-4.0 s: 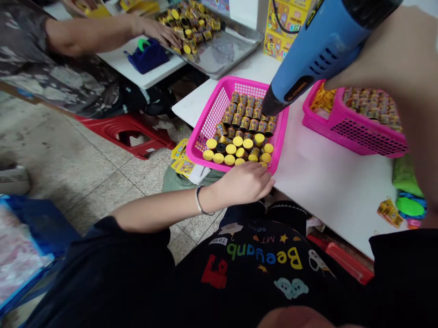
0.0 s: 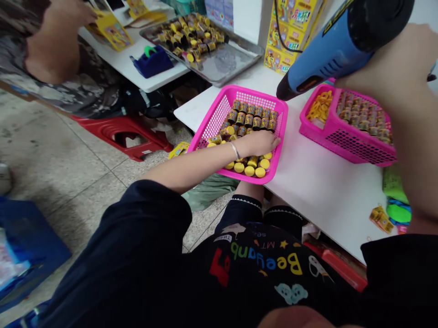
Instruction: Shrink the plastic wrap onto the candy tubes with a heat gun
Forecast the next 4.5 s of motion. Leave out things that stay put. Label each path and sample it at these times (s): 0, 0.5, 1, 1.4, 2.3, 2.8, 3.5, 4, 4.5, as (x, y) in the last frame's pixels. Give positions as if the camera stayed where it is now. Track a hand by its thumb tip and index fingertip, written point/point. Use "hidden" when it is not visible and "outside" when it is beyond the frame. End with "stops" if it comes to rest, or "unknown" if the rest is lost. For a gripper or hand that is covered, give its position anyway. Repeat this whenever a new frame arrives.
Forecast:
blue heat gun: (339, 47) (319, 64) (318, 62) (313, 49) (301, 63) (303, 56) (306, 56) (338, 41) (309, 70)
left hand: (280, 138)/(273, 145) (252, 193)/(251, 194) (233, 103)/(235, 104) (240, 123)/(236, 130) (235, 112)/(238, 116) (254, 147)/(242, 157) (248, 118)/(244, 129) (277, 144)/(267, 150) (228, 96)/(229, 108)
right hand: (338, 74)/(360, 64) (319, 99)/(324, 76) (320, 97)/(336, 76) (317, 82)/(327, 67) (307, 90)/(320, 72) (305, 90)/(321, 74) (310, 82)/(332, 66) (333, 81)/(354, 66) (315, 97)/(332, 75)

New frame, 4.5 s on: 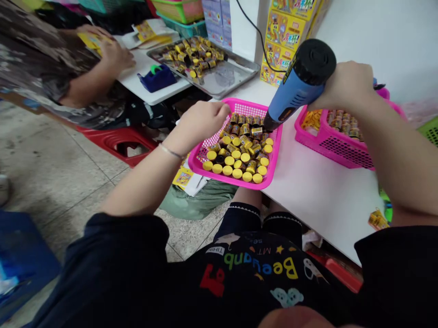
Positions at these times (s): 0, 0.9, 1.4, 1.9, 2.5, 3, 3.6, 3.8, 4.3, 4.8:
blue heat gun: (300, 84) (249, 76) (298, 58) (296, 65) (294, 73) (318, 53) (290, 79) (296, 75) hidden hidden
pink plastic basket: (237, 144) (237, 144) (237, 144) (237, 144) (237, 144) (237, 144) (237, 144) (239, 143) (241, 140) (245, 135)
batch of yellow-capped candy tubes: (240, 150) (240, 150) (243, 151) (243, 150) (242, 151) (242, 151) (241, 151) (241, 152) (245, 146) (247, 136)
left hand: (226, 108)/(228, 118) (207, 136)/(204, 149) (241, 118)/(242, 115) (254, 144)/(252, 143) (245, 131)/(244, 129) (271, 140)/(267, 142) (198, 174)/(191, 163) (232, 175)/(226, 177) (240, 168)/(231, 173) (242, 153)/(233, 157)
right hand: (306, 107)/(321, 88) (264, 96)/(271, 86) (306, 84)/(317, 73) unknown

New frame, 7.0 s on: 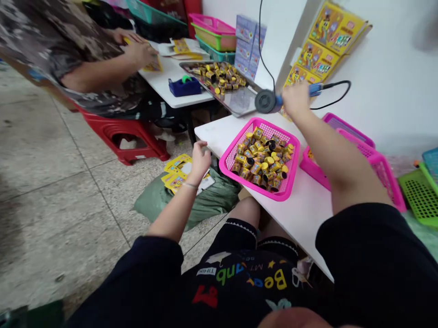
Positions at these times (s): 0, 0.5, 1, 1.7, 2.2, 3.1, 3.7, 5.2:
blue heat gun: (275, 99) (259, 106) (247, 110) (253, 117) stops
pink plastic basket: (261, 159) (261, 159) (261, 159) (261, 159) (270, 170) (273, 187) (271, 184) (264, 185)
batch of yellow-capped candy tubes: (263, 161) (263, 161) (263, 161) (263, 161) (268, 170) (270, 186) (268, 179) (265, 182)
left hand: (207, 154)/(208, 146) (213, 143)/(209, 136) (213, 144)/(209, 136) (217, 144)/(217, 142) unknown

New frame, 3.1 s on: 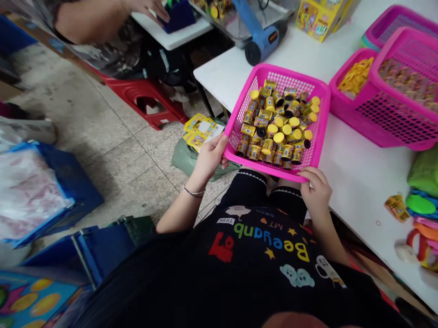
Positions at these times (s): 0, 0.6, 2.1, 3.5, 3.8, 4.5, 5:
pink plastic basket: (277, 122) (274, 116) (268, 121) (269, 119) (269, 119) (272, 116) (280, 115)
batch of yellow-capped candy tubes: (276, 126) (274, 117) (270, 122) (273, 120) (271, 120) (274, 121) (282, 117)
left hand: (232, 132)/(230, 145) (229, 138)/(234, 143) (226, 135)/(235, 142) (242, 142)/(241, 134) (227, 155)/(208, 137) (236, 152)/(226, 153) (240, 137)/(228, 139)
right hand: (307, 179)/(295, 175) (275, 164)/(285, 156) (281, 152)/(288, 148) (286, 151)/(284, 141) (285, 150)/(283, 145) (303, 169)/(302, 164) (317, 151)/(317, 156)

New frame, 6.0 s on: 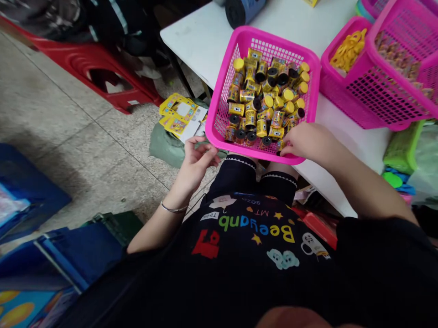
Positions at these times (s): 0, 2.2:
blue heat gun: (243, 9) outside
right hand: (282, 154)/(290, 148) outside

